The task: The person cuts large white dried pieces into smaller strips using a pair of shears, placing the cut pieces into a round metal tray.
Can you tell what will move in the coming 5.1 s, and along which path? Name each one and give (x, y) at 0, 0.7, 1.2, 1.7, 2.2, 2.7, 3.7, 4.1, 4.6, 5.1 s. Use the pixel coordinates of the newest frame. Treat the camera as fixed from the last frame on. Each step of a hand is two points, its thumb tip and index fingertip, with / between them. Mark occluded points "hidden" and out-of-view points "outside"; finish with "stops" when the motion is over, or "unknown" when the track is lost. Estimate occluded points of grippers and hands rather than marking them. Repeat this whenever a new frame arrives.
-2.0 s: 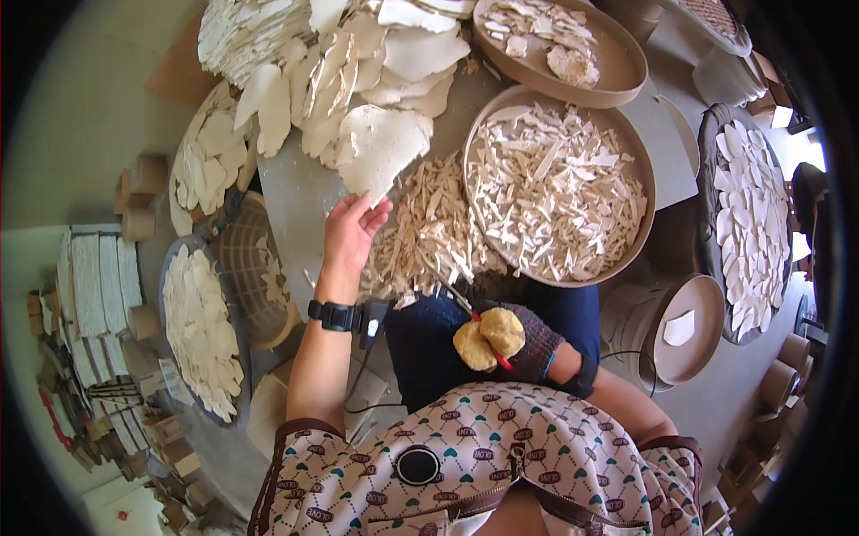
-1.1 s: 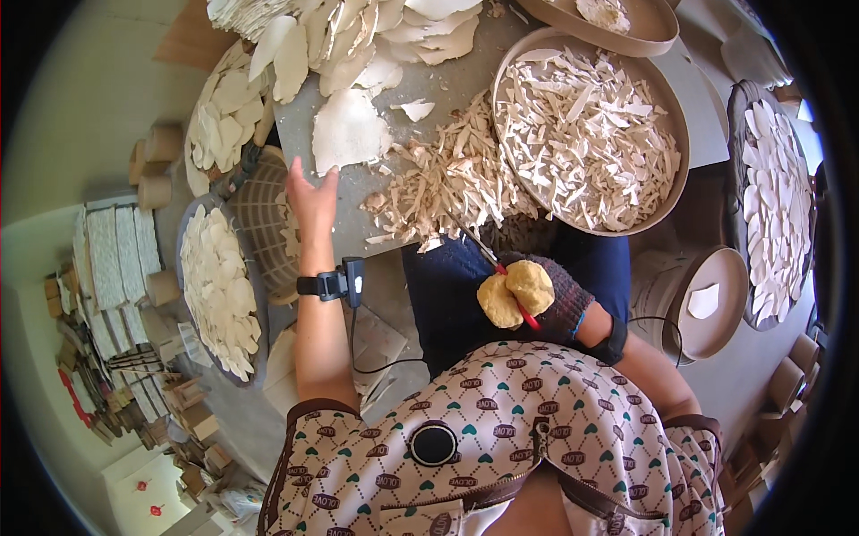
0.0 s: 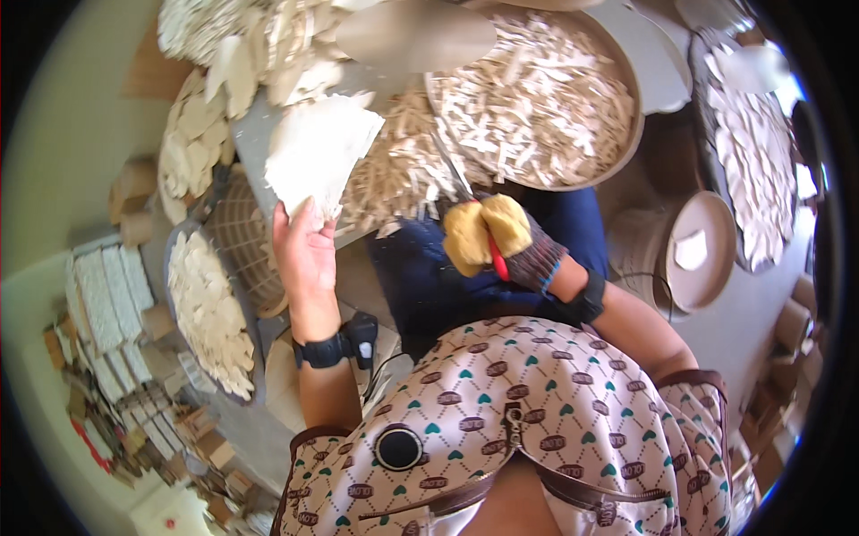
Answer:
red-handled shears with yellow padding: (474, 209) (490, 207) (480, 215) (446, 236) (456, 258) (473, 206) (497, 210) (499, 200) (494, 217) (446, 241)
large ragged white dried slice: (319, 151) (387, 171) (373, 174) (288, 319) hidden hidden hidden hidden hidden hidden
small white dried fragment: (357, 100) (357, 100) (357, 100) (357, 100) (357, 100) (369, 137) (444, 147) (466, 140) (414, 182) hidden
left hand: (306, 201)/(299, 182) (380, 210)/(333, 179) (359, 212)/(323, 173) (294, 344)/(281, 331) (343, 129)/(339, 115) (365, 139)/(369, 127) (435, 146)/(435, 135) (455, 141)/(451, 125) (390, 188)/(393, 176) (260, 230)/(252, 219)
right hand: (480, 218)/(460, 225) (480, 239)/(472, 230) (472, 250)/(462, 233) (453, 273)/(450, 258) (462, 282)/(450, 257) (479, 223)/(465, 229) (487, 245)/(481, 228) (494, 238)/(486, 221) (488, 256)/(483, 237) (459, 277)/(449, 260)

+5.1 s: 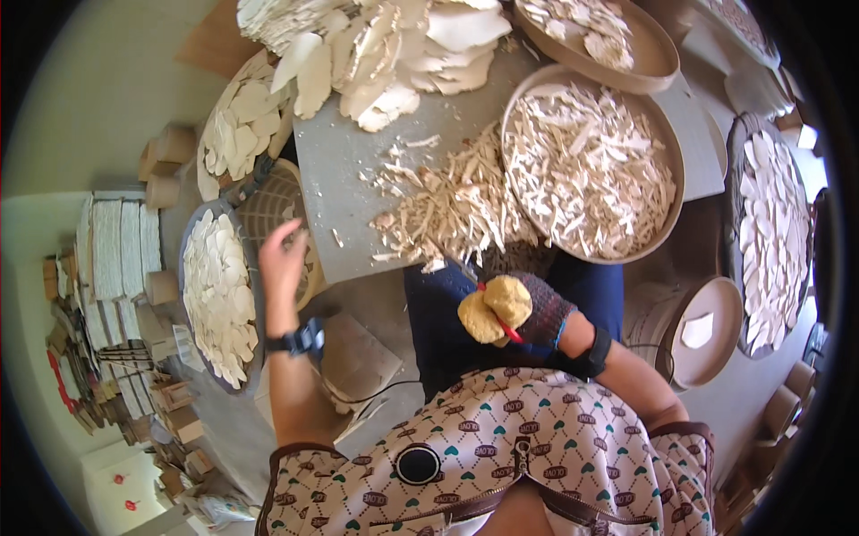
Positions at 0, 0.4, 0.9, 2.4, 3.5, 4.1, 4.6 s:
red-handled shears with yellow padding: (483, 289) (514, 294) (513, 290) (510, 292) (511, 291) (505, 296) (518, 285)
stack of white dried slices: (369, 51) (369, 51) (374, 35) (412, 121) stops
thin white dried slice: hidden hidden hidden (398, 127) (369, 50) stops
broad rounded white dried slice: hidden hidden hidden hidden (399, 123) (401, 124) (389, 141)
left hand: (300, 236)/(293, 224) (367, 84)/(355, 53) (367, 78)/(360, 42) (384, 124)/(383, 119) (370, 94)/(362, 89) (395, 133)/(361, 123) (353, 151)/(360, 135)
right hand: (488, 325)/(481, 307) (512, 325)/(510, 304) (512, 319)/(511, 303) (510, 313)/(505, 301) (512, 330)/(510, 298) (509, 332)/(505, 302) (523, 300)/(515, 287)

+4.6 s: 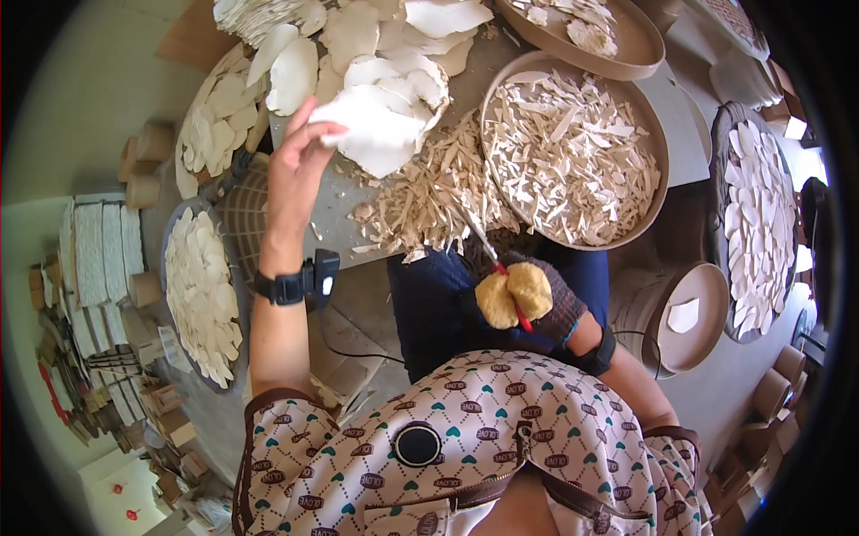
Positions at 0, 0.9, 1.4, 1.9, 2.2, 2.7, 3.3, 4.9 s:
red-handled shears with yellow padding: (502, 272) (496, 254) (491, 266) (494, 260) (489, 268) (473, 276) (506, 239) (491, 241)
broad rounded white dried slice: (366, 129) (414, 190) (409, 200) (392, 223) (357, 207) (384, 215) (382, 194) (425, 235)
left hand: (330, 141)/(337, 124) (408, 209)/(367, 169) (401, 211)/(374, 170) (366, 220)/(364, 215) (327, 206)/(329, 217) (358, 216)/(363, 230) (375, 221)/(377, 205) (422, 264)/(384, 211)
right hand: (507, 288)/(499, 274) (497, 267)/(474, 273) (494, 284)/(478, 283) (500, 303)/(498, 273) (502, 300)/(484, 286) (491, 291)/(470, 289) (491, 262)/(476, 257) (469, 275)/(467, 252)

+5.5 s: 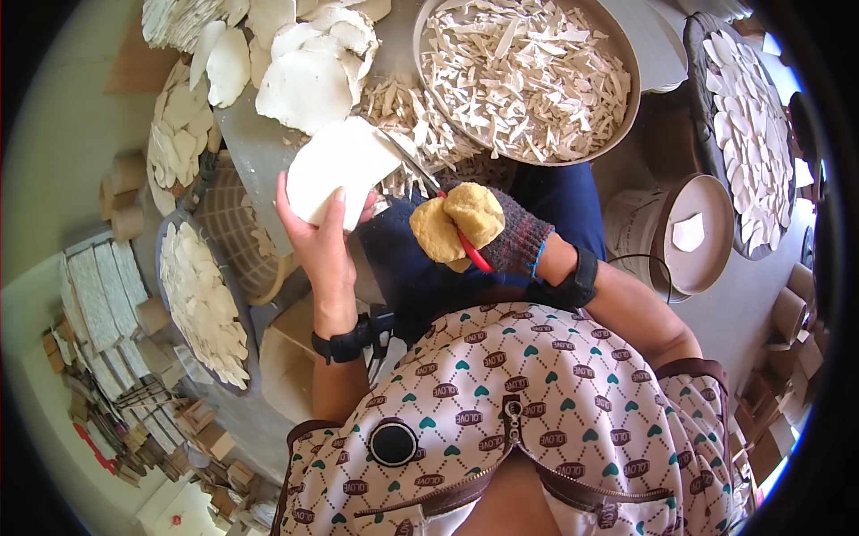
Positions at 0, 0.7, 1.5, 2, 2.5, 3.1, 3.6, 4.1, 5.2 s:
red-handled shears with yellow padding: (444, 198) (443, 197) (447, 196) (447, 190) (447, 200) (446, 195) (450, 198) (460, 187) (452, 198)
broad rounded white dried slice: (341, 170) (341, 169) (360, 178) (368, 185) (353, 171) (369, 190) (367, 195) (386, 189) (353, 176)
left hand: (341, 193)/(297, 174) (338, 191)/(296, 161) (352, 198)/(317, 156) (364, 205)/(334, 152) (349, 185)/(305, 165) (361, 198)/(333, 154) (358, 204)/(341, 153) (374, 214)/(346, 150) (344, 190)/(298, 165)
right hand: (445, 255)/(435, 229) (440, 229)/(428, 219) (447, 233)/(437, 218) (449, 217)/(434, 209) (446, 234)/(434, 225) (448, 234)/(439, 223) (453, 232)/(446, 221) (460, 234)/(451, 215) (452, 236)/(439, 222)

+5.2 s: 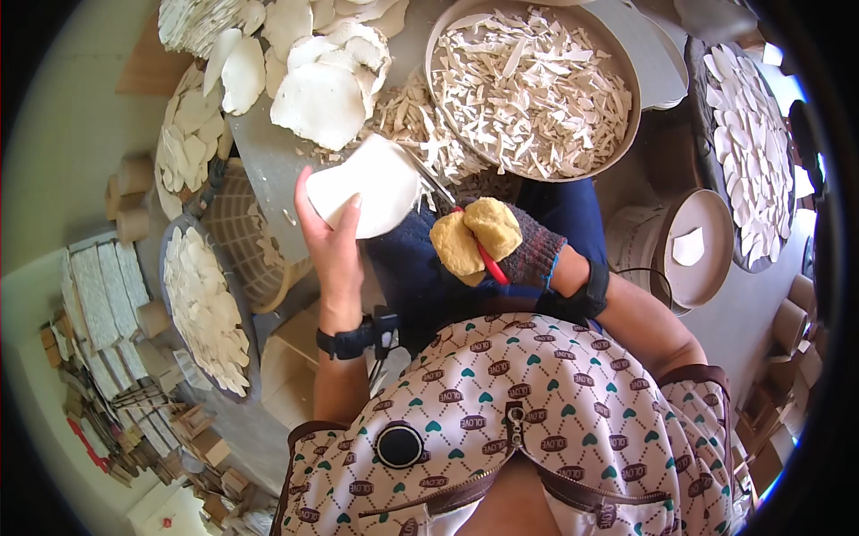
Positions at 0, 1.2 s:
red-handled shears with yellow padding: (459, 212) (459, 250)
left hand: (356, 200)/(312, 174) (301, 131)/(289, 94)
right hand: (458, 248)/(446, 234) (465, 276)/(449, 245)

